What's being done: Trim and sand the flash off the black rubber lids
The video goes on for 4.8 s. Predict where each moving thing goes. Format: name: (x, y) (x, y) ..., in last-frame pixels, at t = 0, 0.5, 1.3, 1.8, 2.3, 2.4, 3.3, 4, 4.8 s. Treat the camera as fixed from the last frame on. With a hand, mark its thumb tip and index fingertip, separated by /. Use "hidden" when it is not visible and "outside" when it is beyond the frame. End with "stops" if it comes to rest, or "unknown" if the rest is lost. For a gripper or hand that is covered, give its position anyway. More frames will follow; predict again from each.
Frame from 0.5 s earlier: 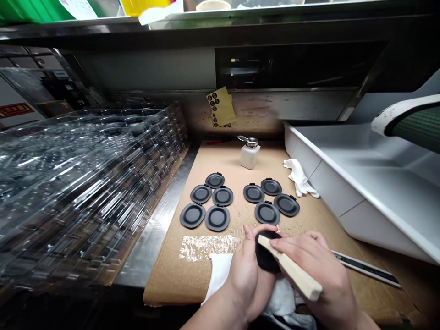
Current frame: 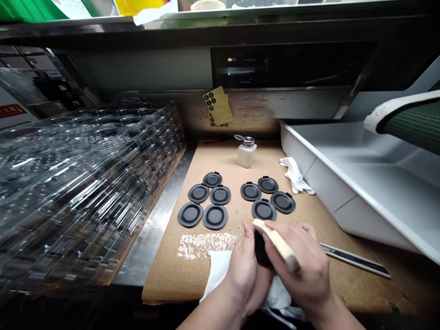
black rubber lid: (263, 247) (272, 249) (270, 250) (272, 247) (272, 248) (271, 248) (266, 247) (262, 245) (260, 241)
cream half-round sanding block: (276, 244) (313, 269) (300, 266) (302, 292) (336, 261) (325, 288) (318, 216) stops
silver and black utility knife: (345, 258) (345, 258) (345, 258) (345, 258) (345, 258) (345, 258) (345, 258) (325, 249) (277, 258)
left hand: (247, 224)/(273, 224) (257, 226)/(280, 229) (254, 226)/(276, 230) (257, 227)/(277, 228) (255, 226)/(274, 225) (257, 227)/(276, 227) (242, 224)/(267, 223) (240, 226)/(260, 224) (243, 226)/(256, 217)
right hand: (274, 244)/(267, 226) (301, 282)/(288, 261) (291, 261)/(283, 250) (305, 287)/(286, 262) (317, 262)/(306, 247) (315, 276)/(298, 258) (319, 225)/(309, 213) (324, 261)/(323, 238) (280, 267)/(273, 243)

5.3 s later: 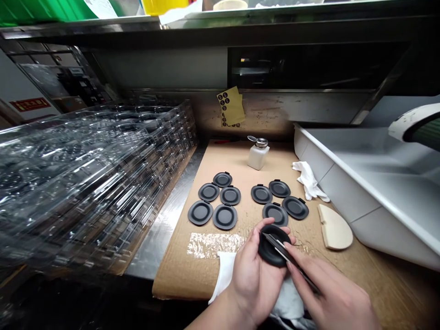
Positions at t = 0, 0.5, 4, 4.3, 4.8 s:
black rubber lid: (274, 246) (275, 245) (280, 174) stops
black rubber lid: hidden hidden (321, 295) (273, 249) (268, 248)
cream half-round sanding block: (335, 227) (335, 227) (335, 227) (328, 216) (340, 242)
silver and black utility knife: (292, 262) (295, 266) (335, 270) stops
left hand: (257, 229)/(271, 222) (257, 228)/(272, 221) outside/(337, 296) (260, 229)/(272, 219) (249, 226)/(268, 225)
right hand: (294, 274)/(284, 249) (295, 277)/(285, 252) (335, 290)/(309, 244) (319, 236)/(315, 227) (345, 248)/(337, 230)

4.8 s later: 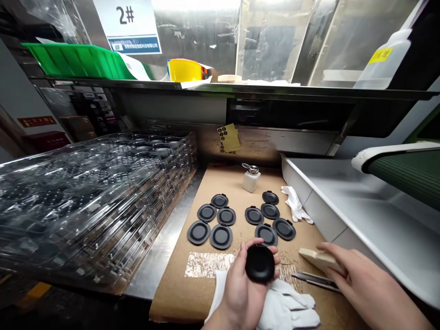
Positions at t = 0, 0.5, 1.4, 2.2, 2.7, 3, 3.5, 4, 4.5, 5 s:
cream half-round sanding block: (322, 260) (325, 277) (293, 270) (311, 303) (307, 311) (274, 292) (301, 293) (275, 270) (271, 260) (277, 271)
left hand: (244, 243)/(260, 242) (246, 245)/(265, 244) stops
right hand: (326, 265)/(319, 249) (309, 285)/(302, 267) (291, 270)/(277, 256) (302, 307)/(287, 288) (296, 306)/(282, 292) (268, 281)/(255, 268) (294, 297)/(282, 283) (271, 272)/(269, 253) (272, 270)/(268, 251) (275, 277)/(265, 261)

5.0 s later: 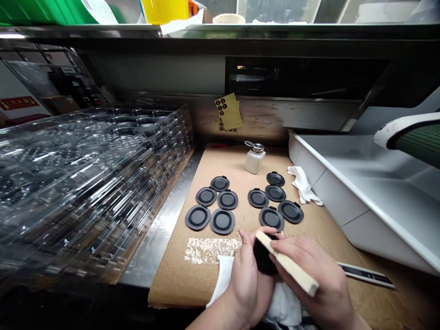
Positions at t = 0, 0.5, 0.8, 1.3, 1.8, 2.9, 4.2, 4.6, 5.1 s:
black rubber lid: (265, 254) (269, 252) (270, 255) (271, 253) (275, 257) (274, 254) (270, 251) stops
cream half-round sanding block: (287, 263) (287, 292) (301, 284) (297, 288) (307, 275) (339, 250) (323, 225) stops
silver and black utility knife: (351, 271) (351, 271) (351, 271) (351, 271) (351, 271) (351, 271) (351, 271) (324, 267) (339, 263)
left hand: (241, 231)/(274, 233) (237, 231)/(274, 232) (240, 230)/(278, 234) (241, 229)/(277, 235) (249, 231)/(284, 238) (249, 228)/(275, 231) (248, 231)/(267, 223) (254, 233)/(270, 225) (246, 232)/(263, 230)
right hand: (282, 266)/(272, 250) (283, 287)/(269, 271) (294, 279)/(282, 268) (283, 280)/(271, 271) (297, 274)/(284, 272) (326, 254)/(319, 236) (319, 232)/(316, 221) (325, 273)/(321, 254) (333, 269)/(331, 252)

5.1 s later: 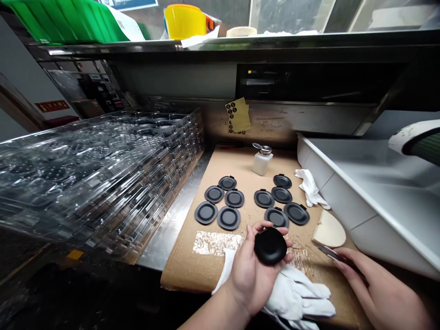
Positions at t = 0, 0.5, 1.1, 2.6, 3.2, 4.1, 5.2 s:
black rubber lid: (270, 246) (269, 243) (284, 244) (294, 250) (294, 251) (294, 250) (262, 204)
silver and black utility knife: (340, 260) (295, 256) (334, 255) (324, 261) (329, 263) (330, 263) (316, 258)
left hand: (251, 227)/(267, 226) (250, 225)/(266, 223) (296, 260)/(287, 226) (311, 271)/(299, 233) (310, 268)/(298, 232) (309, 268)/(297, 231) (244, 228)/(272, 238)
right hand: (338, 271)/(337, 255) (292, 262)/(285, 240) (350, 278)/(330, 249) (371, 287)/(337, 264) (372, 291)/(339, 258) (376, 296)/(338, 259) (268, 192)/(269, 195)

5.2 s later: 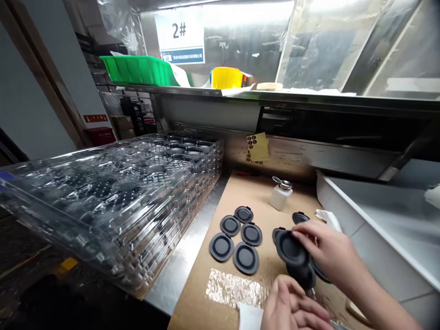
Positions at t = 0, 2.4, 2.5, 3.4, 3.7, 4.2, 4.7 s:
black rubber lid: (291, 248) (245, 209) stops
black rubber lid: hidden outside (307, 313) (305, 305) stops
cream half-round sanding block: (355, 310) (355, 310) (355, 310) outside outside outside outside
left hand: (270, 274)/(301, 293) (290, 277)/(311, 286) (280, 271)/(307, 278) (282, 274)/(305, 278) (287, 276)/(307, 281) stops
right hand: (294, 234)/(294, 237) (434, 298)/(413, 240) (351, 322)/(336, 273) outside outside/(327, 308) outside outside

